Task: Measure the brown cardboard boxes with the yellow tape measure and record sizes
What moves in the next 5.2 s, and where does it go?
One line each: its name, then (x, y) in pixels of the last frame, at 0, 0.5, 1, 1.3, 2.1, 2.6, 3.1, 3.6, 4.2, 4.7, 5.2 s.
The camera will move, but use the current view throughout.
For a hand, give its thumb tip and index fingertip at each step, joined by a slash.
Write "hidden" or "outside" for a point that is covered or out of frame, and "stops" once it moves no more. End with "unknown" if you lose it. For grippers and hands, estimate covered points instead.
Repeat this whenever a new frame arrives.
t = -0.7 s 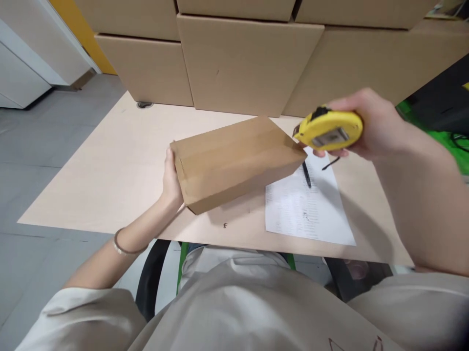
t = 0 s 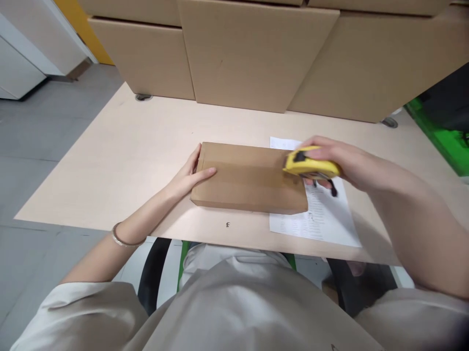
yellow tape measure: (252, 138) (203, 143) (289, 145) (321, 151) (319, 145) (213, 142) (252, 164) (256, 166) stops
black pen: (310, 170) (310, 170) (310, 170) (310, 170) (310, 170) (310, 170) (310, 170) (310, 164) (367, 189) (374, 191) (373, 192)
left hand: (216, 167)/(206, 141) (216, 166)/(210, 141) (215, 168)/(206, 136) (214, 167)/(205, 138) (214, 166)/(206, 137) (213, 165)/(192, 137) (215, 165)/(205, 142) stops

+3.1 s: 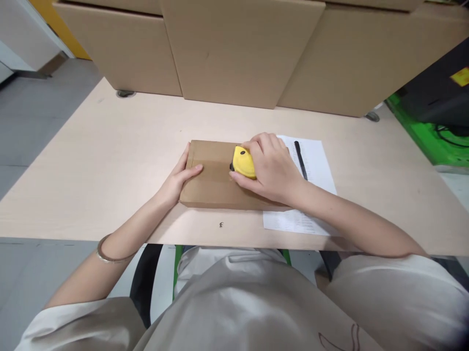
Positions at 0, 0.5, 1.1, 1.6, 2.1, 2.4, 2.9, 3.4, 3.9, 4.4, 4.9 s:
black pen: (300, 161) (301, 160) (355, 182) (362, 183) (361, 184) (362, 184) (364, 184) (365, 183) (366, 184) stops
right hand: (231, 170)/(237, 151) (296, 167)/(309, 178) (304, 188)/(321, 186) (304, 189)/(321, 189) (307, 189)/(320, 189) (306, 190)/(322, 190) (306, 190)/(322, 190) (308, 190)/(324, 190) stops

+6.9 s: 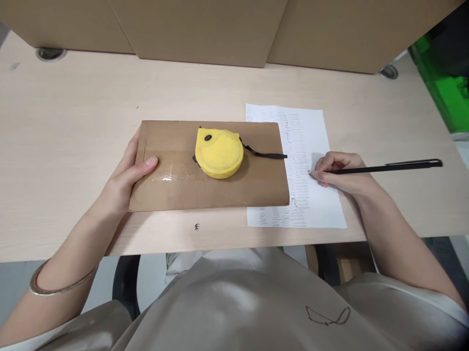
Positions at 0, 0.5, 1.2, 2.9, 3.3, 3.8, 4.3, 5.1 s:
small brown cardboard box: (210, 166) (210, 166) (212, 167) (194, 146) (178, 164) (202, 164) (212, 163) (185, 165)
yellow tape measure: (219, 153) (219, 153) (219, 153) (372, 68) (251, 69) outside (206, 24) (263, 27)
black pen: (379, 168) (381, 168) (356, 142) (291, 162) stops
left hand: (161, 157)/(152, 123) (161, 158)/(151, 125) (160, 153)/(155, 126) (53, 129)/(111, 135) (166, 261)/(66, 133) (145, 110)/(125, 47) (192, 101)/(174, 17) unknown
right hand: (304, 175)/(324, 176) (306, 175)/(324, 175) (312, 158)/(341, 169) (376, 17)/(308, 66) outside/(237, 65) outside outside/(198, 23) outside/(241, 34)

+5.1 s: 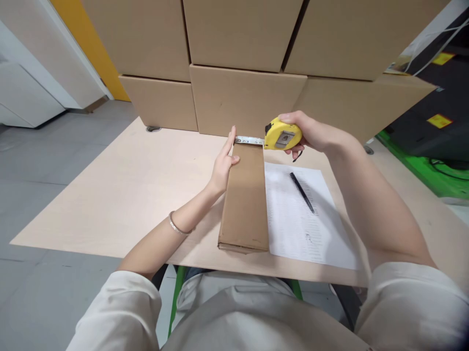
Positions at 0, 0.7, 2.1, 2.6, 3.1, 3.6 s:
small brown cardboard box: (227, 195) (210, 194) (245, 210) (246, 208) (247, 207) hidden
yellow tape measure: (283, 135) (276, 129) (238, 160) (286, 165) (282, 154) (228, 152)
right hand: (269, 116)/(272, 135) (269, 108)/(267, 130) (220, 145)/(235, 158) (277, 156)/(280, 166) (265, 142)/(270, 156) (215, 145)/(229, 155)

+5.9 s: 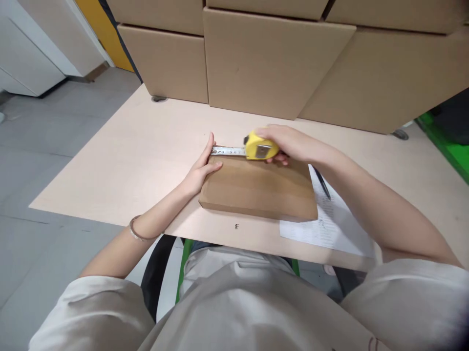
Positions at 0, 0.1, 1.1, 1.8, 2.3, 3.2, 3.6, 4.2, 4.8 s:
small brown cardboard box: (259, 186) (259, 184) (257, 183) (255, 186) (251, 183) (246, 182) stops
yellow tape measure: hidden (286, 147) (329, 152) (252, 151) (270, 161) stops
black pen: (322, 182) (322, 182) (322, 182) (322, 182) (322, 182) (398, 190) (394, 190) stops
left hand: (223, 163)/(215, 132) (222, 164)/(214, 132) (222, 163)/(207, 131) (222, 173)/(214, 134) (224, 169)/(210, 136) (221, 171)/(210, 137) stops

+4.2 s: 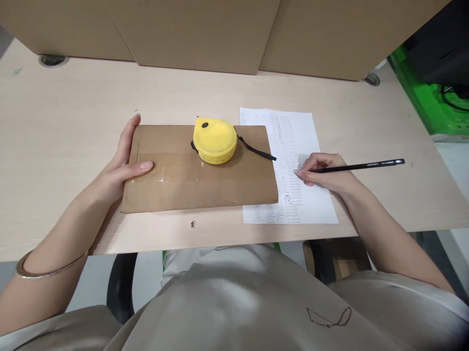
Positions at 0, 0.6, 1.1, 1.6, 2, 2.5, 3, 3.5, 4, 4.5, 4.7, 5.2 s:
small brown cardboard box: (202, 169) (202, 168) (201, 168) (202, 168) (202, 168) (202, 168) (202, 167) (202, 168) (202, 168) (202, 168) (203, 167) (215, 161)
black pen: (352, 167) (353, 166) (354, 165) (353, 164) (357, 165) (358, 167) (359, 167) (360, 166) (361, 165) (379, 164) (328, 188) (302, 190)
left hand: (157, 166)/(139, 115) (155, 166)/(139, 115) (156, 165)/(139, 116) (155, 165)/(138, 115) (157, 163)/(138, 116) (157, 165)/(138, 116) (158, 162)/(137, 116) (158, 160)/(137, 117) (158, 162)/(139, 115) (160, 160)/(136, 118) (158, 158)/(140, 120) (168, 150)/(155, 113)
right hand: (289, 175)/(307, 176) (288, 175)/(309, 176) (288, 176)/(310, 176) (291, 176)/(311, 175) (289, 174)/(312, 175) (295, 175)/(314, 177) (293, 175)/(314, 177) (292, 175)/(314, 176) (292, 176)/(314, 176) (311, 151)/(317, 157) (295, 154)/(298, 157) (272, 166)/(284, 167)

